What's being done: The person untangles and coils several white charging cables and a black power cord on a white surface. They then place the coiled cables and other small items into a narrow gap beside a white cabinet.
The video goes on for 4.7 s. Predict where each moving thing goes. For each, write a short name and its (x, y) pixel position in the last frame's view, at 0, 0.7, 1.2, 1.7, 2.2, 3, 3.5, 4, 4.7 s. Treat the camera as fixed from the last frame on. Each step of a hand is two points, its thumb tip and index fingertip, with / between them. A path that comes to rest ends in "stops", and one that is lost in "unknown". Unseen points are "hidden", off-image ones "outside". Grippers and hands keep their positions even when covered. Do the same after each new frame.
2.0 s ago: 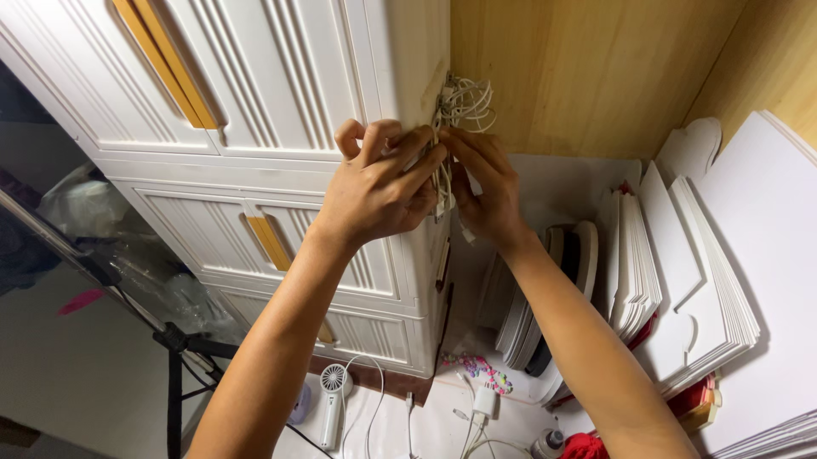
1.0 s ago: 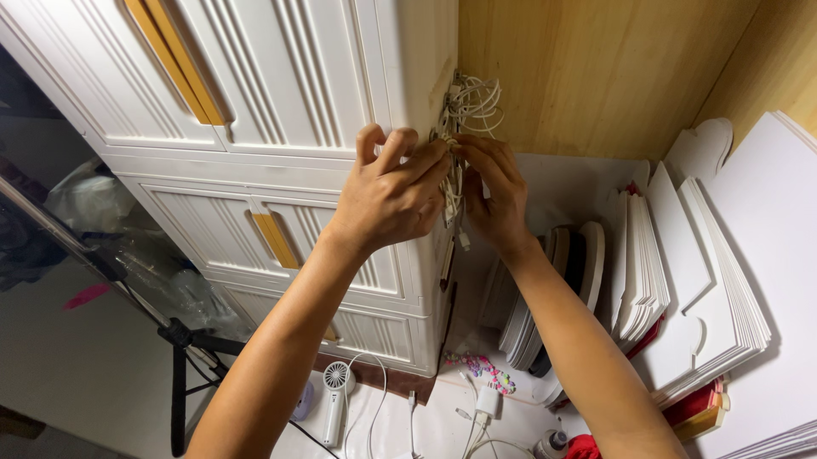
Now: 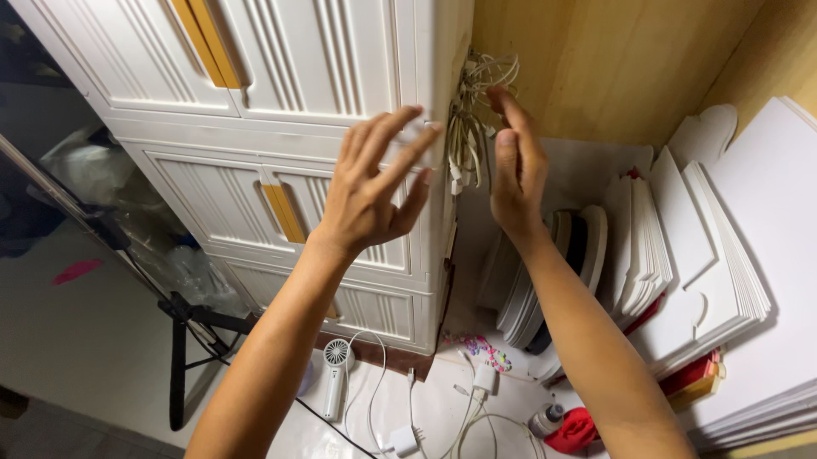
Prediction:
white charging cable: (412, 411) (412, 411) (412, 411) (412, 411) (412, 411) (465, 411) (477, 375) (421, 341) (354, 391)
left hand: (426, 169)/(435, 122) (339, 226)/(320, 176) (317, 290)/(304, 237) (355, 347)/(339, 295) (405, 416)/(408, 394) (395, 458)/(410, 418) (388, 402)/(367, 357) (363, 363)/(380, 366) (321, 336)/(334, 343)
right hand: (508, 133)/(496, 94) (519, 216)/(533, 172) (478, 306)/(503, 262) (456, 357)/(477, 321) (439, 420)/(444, 409) (457, 430)/(462, 432) (471, 386)/(473, 384) (423, 374)/(425, 369) (383, 435)/(374, 411)

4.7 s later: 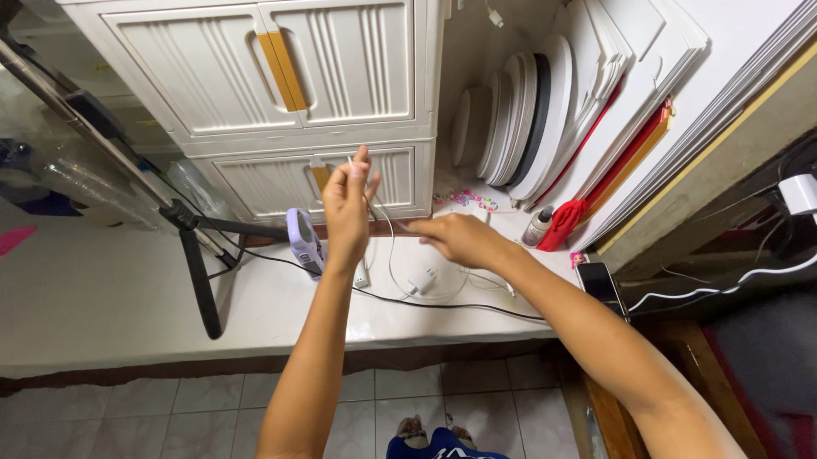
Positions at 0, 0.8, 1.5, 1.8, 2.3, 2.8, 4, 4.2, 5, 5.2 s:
white charging cable: (387, 223) (437, 241) (447, 215) (434, 203) (410, 220) (433, 232) (427, 205) (424, 196) (405, 152) (418, 127)
left hand: (354, 168)/(367, 171) (435, 236)/(428, 257) (424, 211)/(424, 238) (406, 198)/(419, 219) (392, 183)/(414, 191) (429, 208)/(433, 224) (415, 192)/(416, 189) (411, 185)/(418, 184) (400, 147)/(410, 143) (414, 131)/(415, 123)
right hand: (423, 242)/(410, 229) (459, 242)/(448, 241) (480, 202)/(469, 199) (484, 200)/(477, 196) (456, 249)/(440, 221) (438, 254)/(445, 252) (437, 198)/(432, 195) (433, 187)/(427, 180) (415, 145)/(410, 140) (425, 119)/(422, 116)

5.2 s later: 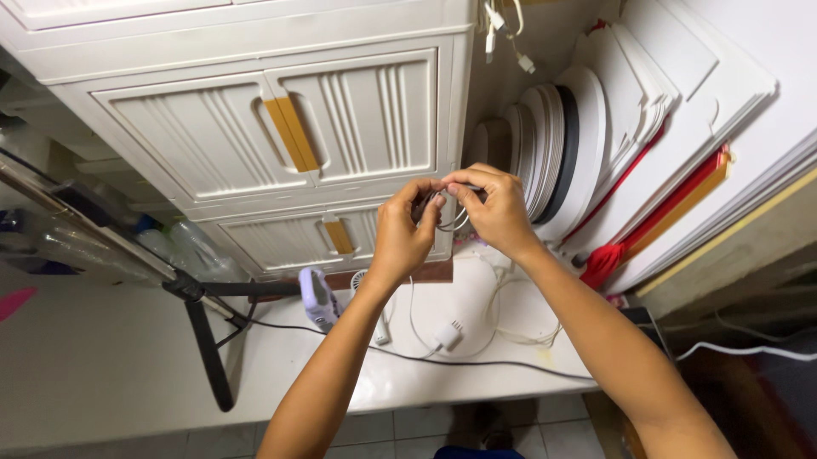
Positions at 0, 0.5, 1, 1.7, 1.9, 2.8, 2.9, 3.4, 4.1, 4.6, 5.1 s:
white charging cable: (451, 210) (508, 128) (549, 6) outside outside outside outside outside outside (493, 17) (493, 17)
left hand: (439, 198)/(440, 188) (494, 128)/(495, 110) (534, 25)/outside (478, 4)/outside outside outside outside (480, 9)/outside (505, 38)/outside (458, 71)/(400, 11) (358, 138)/(320, 103)
right hand: (450, 184)/(447, 180) (505, 103)/(505, 98) outside outside outside (505, 12)/outside (505, 18)/outside (502, 19)/outside outside (550, 16)/outside (514, 105)/(533, 72)

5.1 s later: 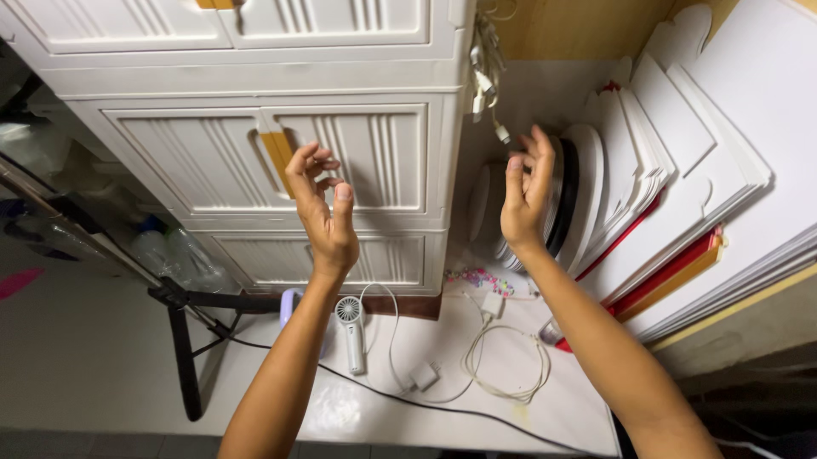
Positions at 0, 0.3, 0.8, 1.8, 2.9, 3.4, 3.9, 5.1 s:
white charger with attached cable: (423, 376) (423, 376) (423, 376) (423, 376) (434, 377) (423, 349) (433, 311) (548, 257)
left hand: (345, 184)/(314, 144) (333, 225)/(313, 187) (370, 278)/(356, 243) (439, 368)/(433, 340) (436, 397)/(430, 360) (430, 350)/(421, 341) (418, 309)/(440, 312) (430, 347)/(432, 345)
right hand: (513, 159)/(536, 128) (490, 200)/(508, 173) (491, 265)/(508, 238) (489, 372)/(493, 345) (487, 388)/(488, 369) (486, 386)/(486, 363) (471, 363)/(474, 339) (555, 290)/(552, 252)

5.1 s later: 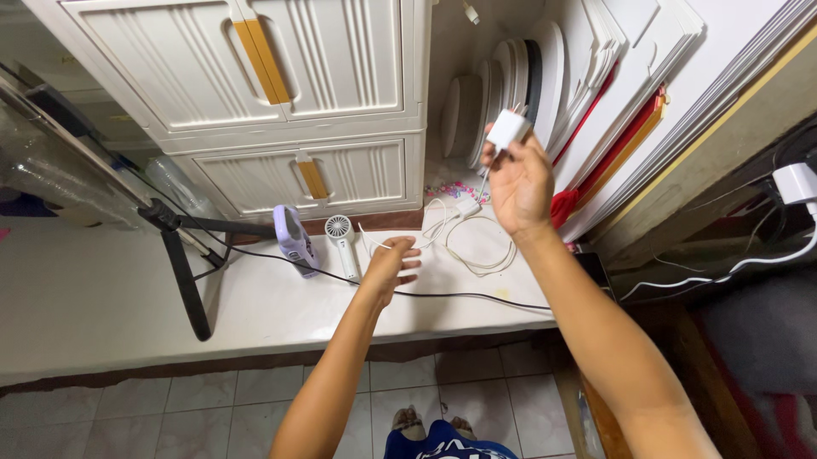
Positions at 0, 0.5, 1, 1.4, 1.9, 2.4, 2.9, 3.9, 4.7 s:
white charger with attached cable: (507, 130) (503, 125) (419, 239) (409, 274) (409, 263) (413, 241) (414, 222) (412, 250) (402, 283)
left hand: (409, 241)/(411, 243) (365, 195)/(386, 184) (407, 200)/(444, 225) (403, 203)/(415, 221) (407, 196)/(418, 226) (381, 181)/(400, 180) (409, 211)/(412, 180) (377, 200)/(398, 214) (425, 232)/(423, 254)
right hand: (513, 144)/(509, 113) (493, 137)/(502, 104) (437, 243)/(408, 230) (424, 259)/(406, 238) (431, 216)/(420, 197) (441, 204)/(435, 203) (425, 247)/(425, 242) (432, 238)/(431, 239) (435, 241)/(440, 237)

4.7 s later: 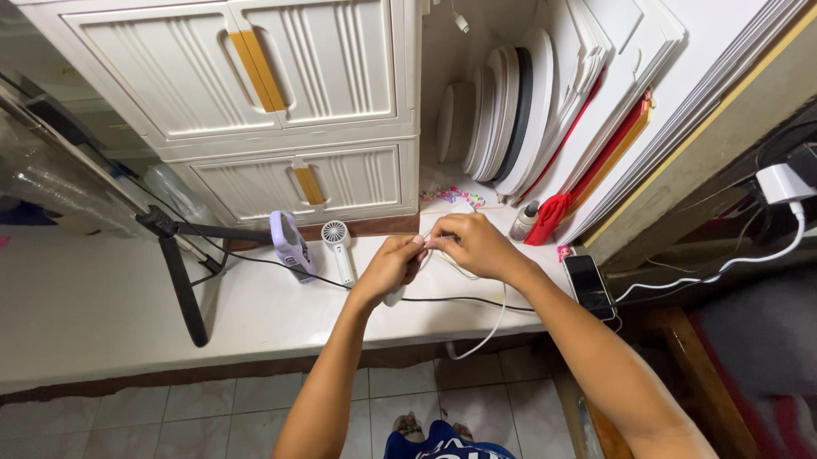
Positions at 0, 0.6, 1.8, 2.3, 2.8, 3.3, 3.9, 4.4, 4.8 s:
white charger with attached cable: (398, 287) (405, 254) (428, 288) (431, 256) (421, 268) (423, 260) (410, 253) (413, 255) (419, 257)
left hand: (421, 236)/(419, 258) (374, 206)/(391, 216) (423, 224)/(428, 251) (436, 265)/(432, 265) (418, 250)/(429, 249) (412, 238)/(426, 238) (391, 231)/(407, 234) (389, 233)/(407, 235) (399, 236)/(416, 239)
right hand: (430, 244)/(435, 241) (432, 252)/(428, 244) (438, 230)/(436, 239) (442, 227)/(440, 236) (445, 225)/(441, 235) (442, 225)/(436, 235) (441, 251)/(439, 251) (473, 229)/(460, 233) (471, 228)/(460, 216)

